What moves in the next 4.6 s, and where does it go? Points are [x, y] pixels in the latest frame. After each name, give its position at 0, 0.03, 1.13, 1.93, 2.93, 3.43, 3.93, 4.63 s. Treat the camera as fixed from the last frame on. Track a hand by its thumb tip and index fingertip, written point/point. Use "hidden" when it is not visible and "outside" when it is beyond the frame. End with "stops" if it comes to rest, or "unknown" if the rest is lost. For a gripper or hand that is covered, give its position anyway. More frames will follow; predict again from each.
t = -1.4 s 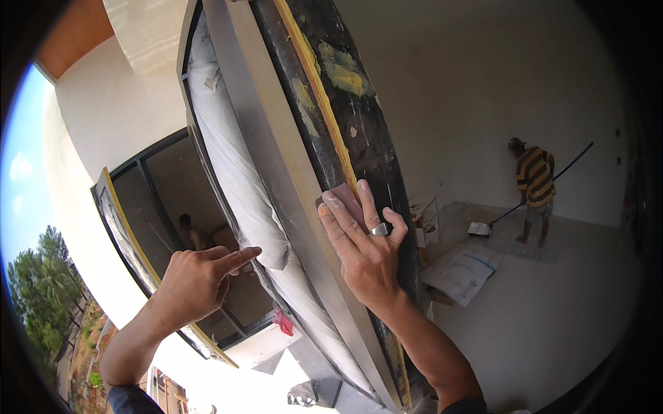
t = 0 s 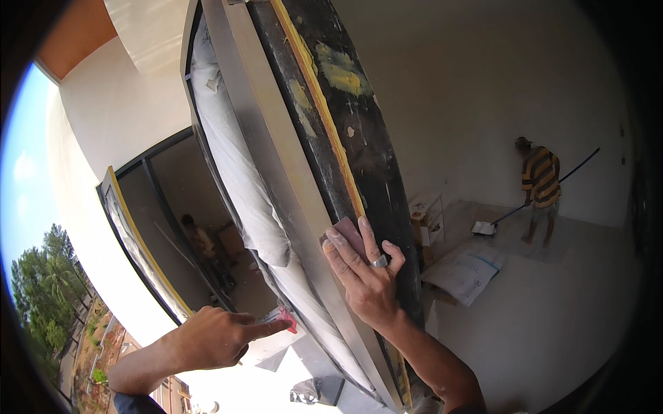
reddish-brown sandpaper piece: [344, 236] [335, 221] [295, 110] [272, 23] [334, 199] [344, 199] [332, 167] [287, 58]
left hand: [245, 340]/[292, 322] [243, 342]/[289, 325] [239, 335]/[262, 320] [236, 331]/[262, 315] [215, 205]/[244, 167] [226, 120]/[273, 90] [209, 86]/[261, 59] [195, 95]/[231, 53]
right hand: [343, 264]/[328, 248] [338, 249]/[322, 231] [308, 124]/[276, 107] [279, 38]/[258, 24] [341, 238]/[325, 214] [351, 233]/[332, 211] [341, 185]/[315, 166] [303, 76]/[277, 58]

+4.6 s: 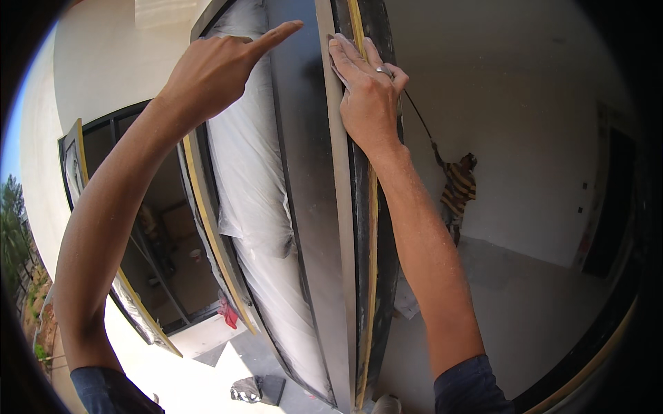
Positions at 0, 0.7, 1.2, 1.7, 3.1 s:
reddish-brown sandpaper piece: [344, 52] [356, 330] [356, 288] [350, 229] [351, 317]
left hand: [231, 52]/[292, 24] [248, 127]/[319, 137] [275, 178]/[329, 202] [274, 163]/[337, 188] [300, 276]/[340, 284]
right hand: [351, 74]/[335, 47] [350, 342]/[346, 328] [353, 311]/[343, 291] [339, 277]/[334, 253] [341, 338]/[338, 323]

